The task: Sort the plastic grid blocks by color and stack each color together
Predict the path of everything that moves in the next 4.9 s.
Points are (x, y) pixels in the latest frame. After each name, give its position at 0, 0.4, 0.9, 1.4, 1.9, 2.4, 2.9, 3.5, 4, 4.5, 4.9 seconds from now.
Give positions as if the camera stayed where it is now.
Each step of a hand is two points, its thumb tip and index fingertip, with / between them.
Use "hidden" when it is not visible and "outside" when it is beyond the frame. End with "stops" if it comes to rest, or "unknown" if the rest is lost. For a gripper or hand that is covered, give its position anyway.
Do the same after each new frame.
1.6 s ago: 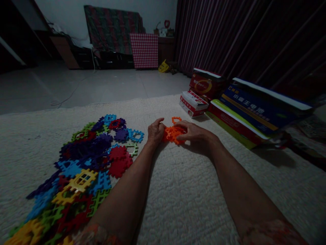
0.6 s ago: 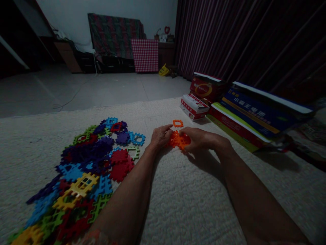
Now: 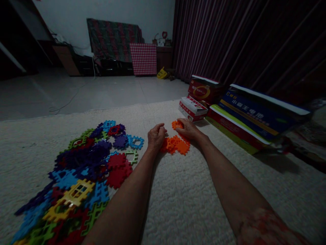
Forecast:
orange square window block: hidden hidden hidden hidden (169, 147) (169, 147) (169, 147) (163, 150) (175, 127) (177, 125) (177, 125)
left hand: (162, 128)/(164, 125) (161, 128)/(163, 124) (160, 127)/(161, 124) (164, 136)/(165, 129) (163, 139)/(166, 132) (159, 137)/(162, 130) (159, 141)/(162, 134) (156, 133)/(153, 127) stops
right hand: (176, 128)/(175, 122) (177, 130)/(174, 123) (179, 129)/(175, 120) (181, 139)/(178, 131) (181, 141)/(176, 135) (185, 137)/(181, 132) (184, 141)/(177, 136) (165, 158)/(162, 146) (176, 134)/(174, 128) (179, 128)/(177, 122) (179, 130)/(177, 121)

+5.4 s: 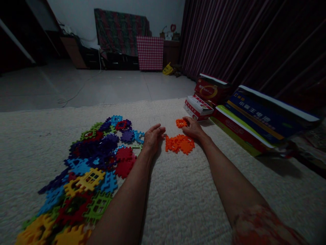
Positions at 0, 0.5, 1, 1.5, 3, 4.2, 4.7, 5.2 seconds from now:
solid orange square block: (186, 146) (186, 146) (186, 146) hidden (179, 121) stops
left hand: (163, 129)/(160, 124) (162, 129)/(160, 124) (164, 132)/(164, 126) (175, 142)/(179, 137) (165, 131)/(167, 128) stops
right hand: (183, 128)/(181, 119) (182, 128)/(180, 118) (186, 141)/(183, 133) unknown

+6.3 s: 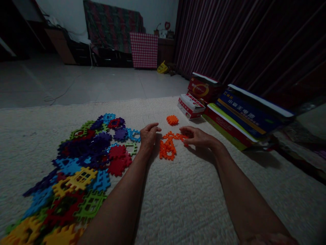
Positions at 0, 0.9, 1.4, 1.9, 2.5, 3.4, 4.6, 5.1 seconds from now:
orange triangle block: (181, 137) (183, 132) (185, 128) (184, 135) (183, 134) (174, 125) stops
right hand: (183, 141)/(177, 130) (183, 136)/(180, 130) (186, 132)/(182, 127) (189, 142)/(178, 130) (185, 137)/(179, 132) (175, 123)/(178, 123) unknown

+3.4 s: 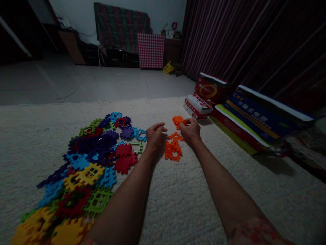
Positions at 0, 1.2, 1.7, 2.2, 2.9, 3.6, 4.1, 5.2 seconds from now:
orange triangle block: (175, 137) hidden (181, 135) (182, 137) (183, 124) stops
orange triangle block: (175, 145) (175, 145) (175, 145) (175, 145) (175, 145) (175, 145) (176, 148) (186, 140)

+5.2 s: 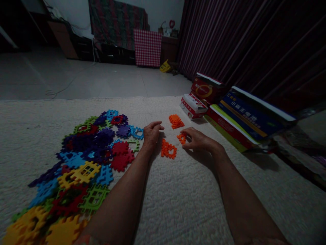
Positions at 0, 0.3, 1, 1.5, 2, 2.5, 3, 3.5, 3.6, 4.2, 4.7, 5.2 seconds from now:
orange triangle block: (182, 138) (182, 122) (179, 125) (177, 124) (177, 124) (177, 124) (177, 124) (177, 123) (177, 124) (178, 130) stops
orange square block with arch hole: (170, 151) (170, 151) (170, 151) (170, 151) (170, 149) (177, 143) (178, 146) (178, 146) (178, 146) (178, 146) (182, 144) (180, 145)
right hand: (184, 145)/(180, 134) (178, 129)/(184, 119) (175, 129)/(181, 120) (178, 128)/(183, 120) (171, 156)/(171, 147) (176, 149)/(172, 141) (181, 126)/(178, 116) (179, 128)/(177, 117) (180, 128)/(178, 120) (183, 141)/(180, 136) (183, 142)/(182, 146) (176, 147)/(182, 145)

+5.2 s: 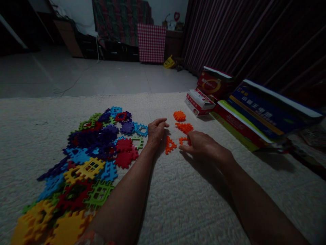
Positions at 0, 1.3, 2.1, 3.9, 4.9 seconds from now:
orange square block with arch hole: (185, 143) (180, 114) stops
right hand: (181, 145)/(187, 143) (177, 116)/(182, 113) (182, 141)/(182, 126) unknown

